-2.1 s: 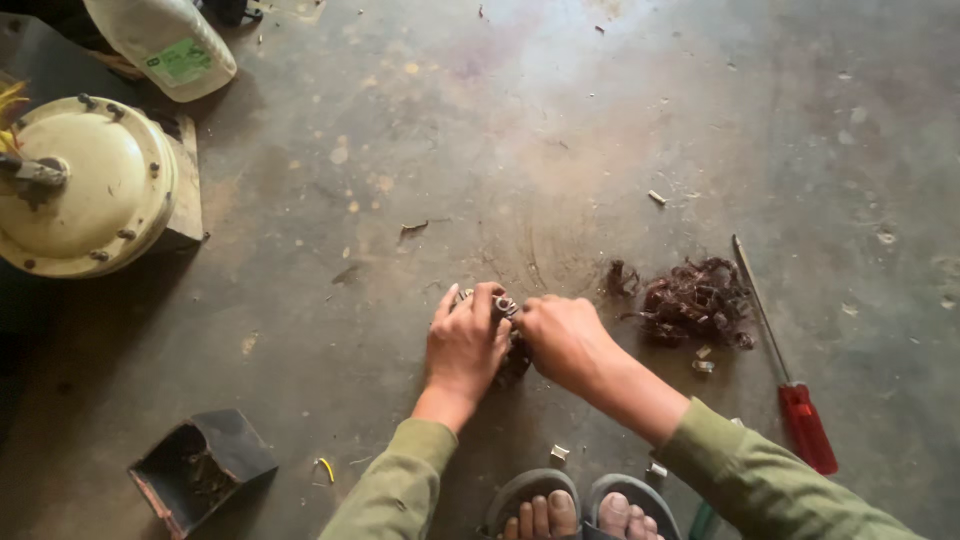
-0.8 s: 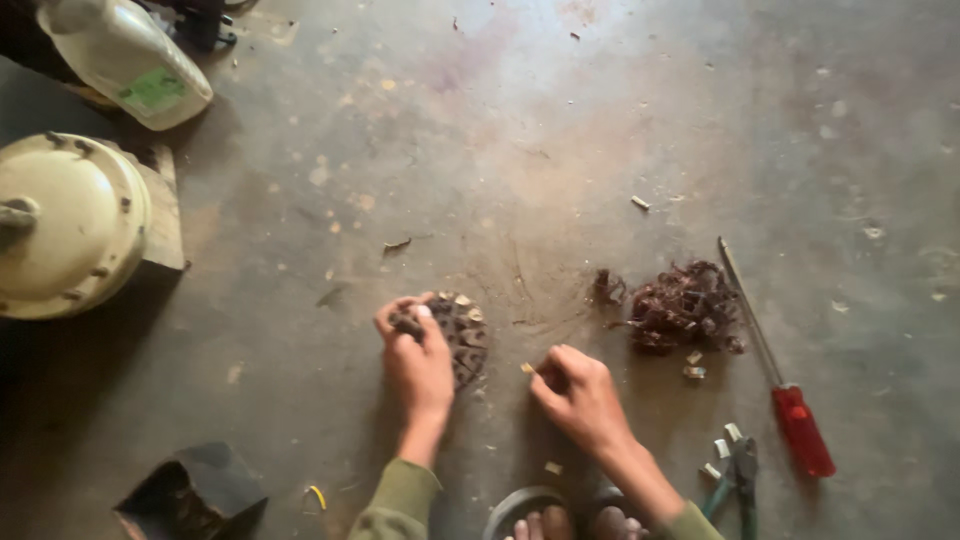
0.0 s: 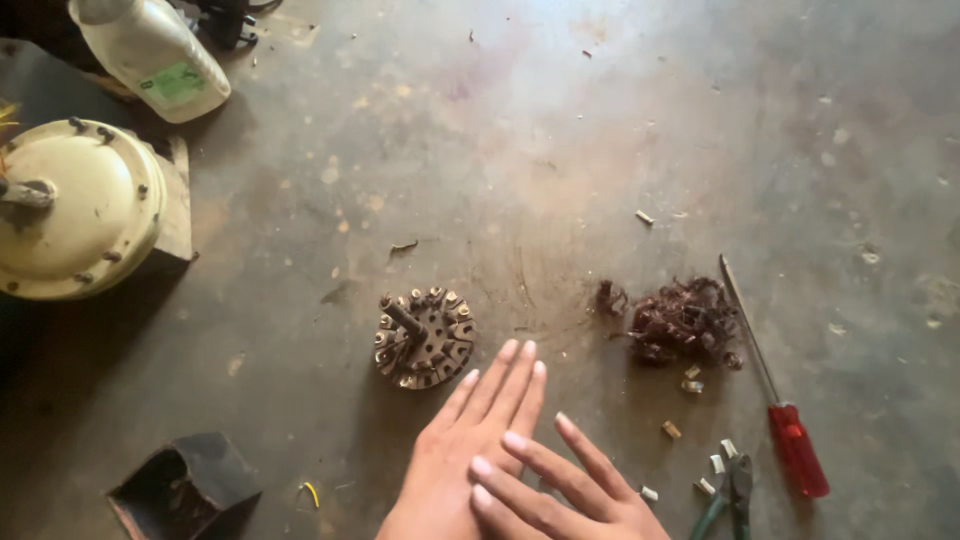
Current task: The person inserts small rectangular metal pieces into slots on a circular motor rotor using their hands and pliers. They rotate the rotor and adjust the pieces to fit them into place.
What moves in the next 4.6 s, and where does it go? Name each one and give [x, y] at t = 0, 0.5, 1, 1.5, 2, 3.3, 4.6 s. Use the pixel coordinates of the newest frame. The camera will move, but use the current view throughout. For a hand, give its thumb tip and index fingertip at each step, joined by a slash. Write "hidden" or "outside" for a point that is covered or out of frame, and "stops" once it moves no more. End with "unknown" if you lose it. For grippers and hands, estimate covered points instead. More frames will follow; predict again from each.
round slotted motor rotor with shaft: [426, 339] [426, 339] [438, 339] [518, 391] [520, 389] [517, 389] [514, 384]
left hand: [522, 450]/[530, 363] [548, 461]/[569, 396] [436, 322]/[431, 308] [523, 376]/[517, 354] [533, 373]/[529, 352] [518, 371]/[512, 353] [496, 353]/[492, 350]
right hand: [507, 523]/[488, 467] [638, 450]/[621, 387] [607, 473]/[604, 435] [580, 412]/[574, 379] [573, 398]/[584, 398] [564, 401]/[562, 389] [562, 417]/[554, 389]

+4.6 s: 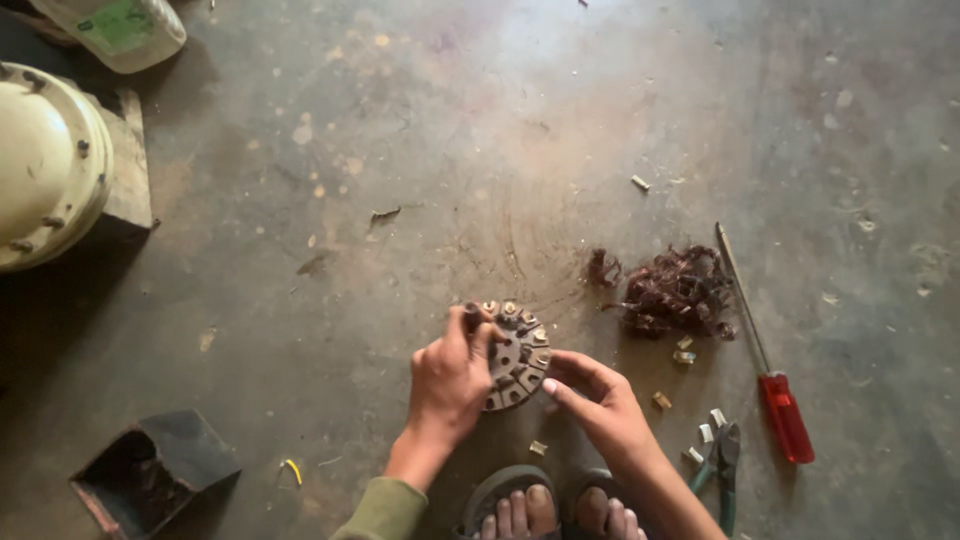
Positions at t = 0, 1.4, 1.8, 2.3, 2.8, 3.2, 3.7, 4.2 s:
round slotted motor rotor with shaft: [502, 355] [455, 315] [461, 313] [464, 321] [494, 374] stops
small white slot insert: hidden [490, 312] [489, 317] [579, 401] [599, 422] [615, 440] [638, 463] [638, 463]
left hand: [485, 325]/[480, 322] [416, 266]/[426, 272] [423, 267]/[432, 274] [423, 276]/[433, 282] [490, 359]/[486, 342] [506, 357]/[499, 336] [503, 355]/[496, 334] [513, 359]/[509, 339]
right hand: [551, 388]/[542, 360] [499, 295]/[498, 290] [499, 295]/[498, 296] [586, 412]/[599, 399] [574, 399]/[564, 373] [543, 376]/[540, 357] [547, 374]/[550, 366] [546, 378]/[555, 368]

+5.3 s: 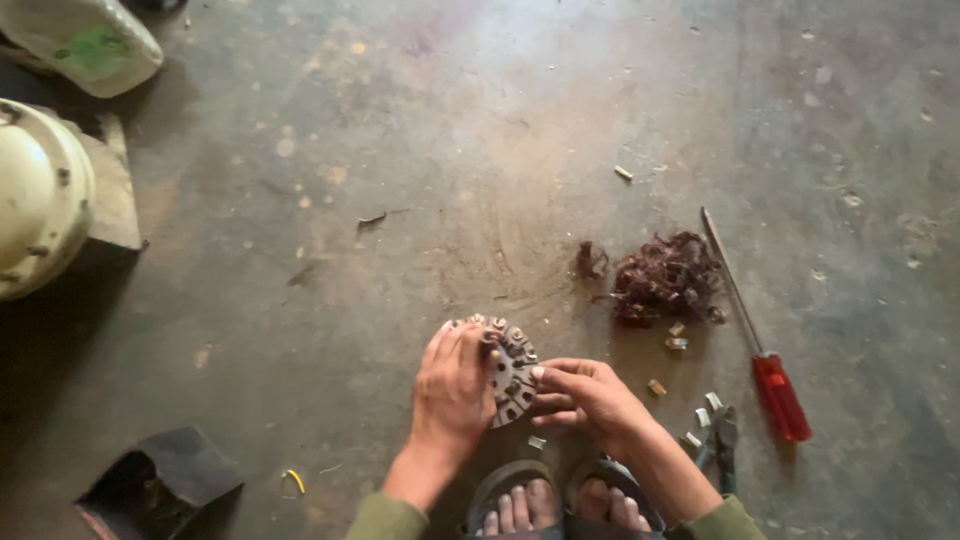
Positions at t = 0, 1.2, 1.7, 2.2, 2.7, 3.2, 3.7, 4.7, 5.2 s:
round slotted motor rotor with shaft: [497, 370] [434, 329] [447, 324] [435, 327] [456, 329] [442, 329] [431, 330] [455, 335] [488, 367]
small white slot insert: hidden [471, 312] [477, 308] [463, 319] [483, 314] [525, 392] stops
left hand: [490, 349]/[482, 332] [383, 289]/[402, 288] [390, 290]/[408, 291] [377, 297]/[397, 296] [394, 296]/[405, 299] [385, 296]/[404, 299] [373, 302]/[394, 303] [403, 294]/[417, 303] [482, 342]/[476, 341]
right hand: [543, 374]/[530, 375] [475, 322]/[476, 309] [484, 316]/[489, 312] [468, 326]/[468, 299] [487, 319]/[485, 308] [509, 321]/[506, 318] [459, 321]/[461, 304] [493, 332]/[512, 327] [531, 391]/[532, 366]

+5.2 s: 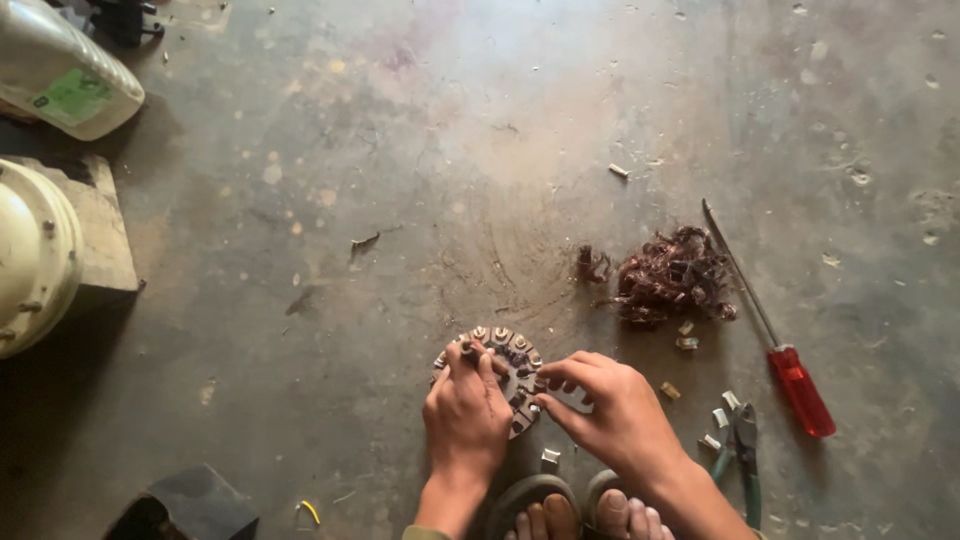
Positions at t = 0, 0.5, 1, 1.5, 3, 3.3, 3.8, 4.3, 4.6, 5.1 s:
round slotted motor rotor with shaft: [495, 381] [499, 378] [495, 270] stops
small beige slot insert: [538, 386] [569, 372] [615, 359] stops
left hand: [488, 356]/[481, 355] [493, 358]/[484, 349] [502, 242]/[489, 213] [509, 243]/[496, 223] stops
right hand: [541, 402]/[540, 376] [574, 375]/[581, 360] [585, 269]/[579, 247] [542, 257]/[545, 251] [569, 252]/[561, 241] [552, 252]/[549, 255] [552, 249]/[547, 263] [549, 246]/[547, 263] [562, 251]/[551, 249] [547, 263]/[546, 253]

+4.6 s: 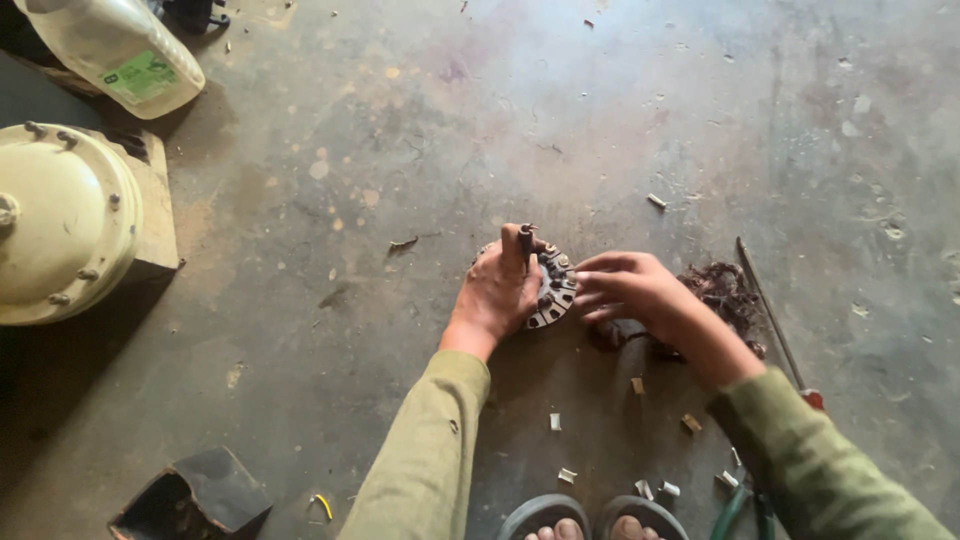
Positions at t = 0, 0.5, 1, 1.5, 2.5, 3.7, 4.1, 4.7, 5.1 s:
round slotted motor rotor with shaft: [528, 283] [528, 285] [529, 283] [530, 284] [524, 289] [520, 298] [518, 298] [508, 298] [508, 298]
small yellowish slot insert: hidden hidden hidden hidden [549, 251] [609, 292] stops
left hand: [535, 262]/[524, 236] [535, 260]/[522, 239] [538, 258]/[525, 234] [534, 260]/[520, 236] [524, 259]/[511, 238] [506, 383]/[430, 341] [540, 364]/[498, 311] [534, 303]/[523, 280] [510, 296]/[502, 277]
right hand: [589, 273]/[578, 270] [576, 283]/[576, 273] [573, 273]/[579, 270] [601, 286]/[575, 262] [569, 258]/[556, 243] [572, 313]/[577, 308] [574, 312]/[577, 303] [552, 316]/[553, 311] [564, 326]/[551, 319]

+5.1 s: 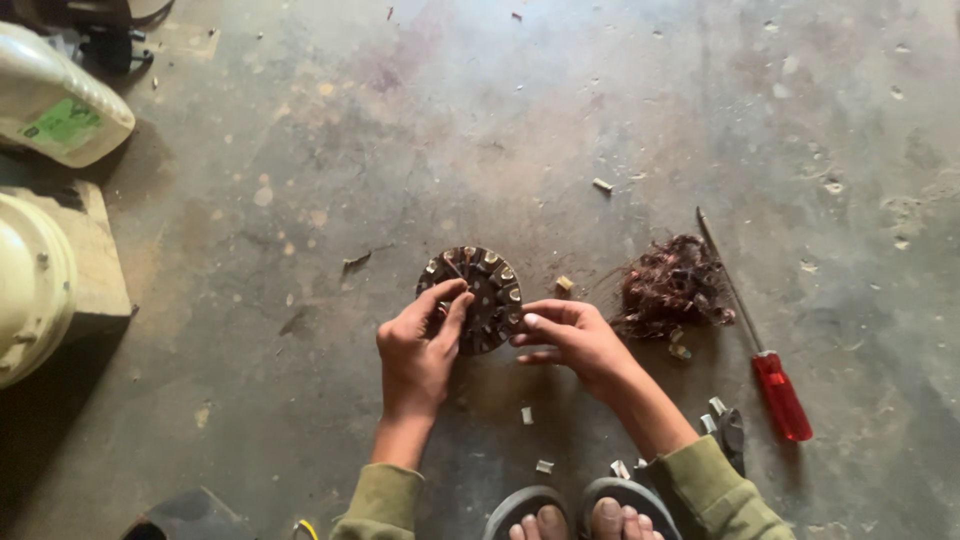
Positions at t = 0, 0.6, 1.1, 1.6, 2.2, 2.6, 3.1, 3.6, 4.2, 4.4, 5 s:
round slotted motor rotor with shaft: [471, 299] [476, 293] [475, 293] [482, 292] [494, 287] [499, 283] [496, 281] [497, 278] stops
left hand: [468, 298]/[459, 280] [458, 281]/[447, 266] [464, 287]/[456, 276] [506, 275]/[493, 267] [532, 267]/[514, 266] [554, 255]/[537, 255] [547, 255]/[528, 257] [546, 247]/[525, 247] [544, 243]/[523, 246] [545, 241]/[524, 246] [551, 241]/[533, 247]
right hand: [532, 318]/[520, 312] [530, 312]/[516, 305] [517, 295]/[523, 290] [556, 324]/[548, 298] [542, 290]/[542, 280] [546, 296]/[544, 288] [538, 299]/[538, 277] [548, 274]/[546, 283] [551, 272]/[542, 278] [557, 274]/[546, 274] [547, 265]/[546, 277]

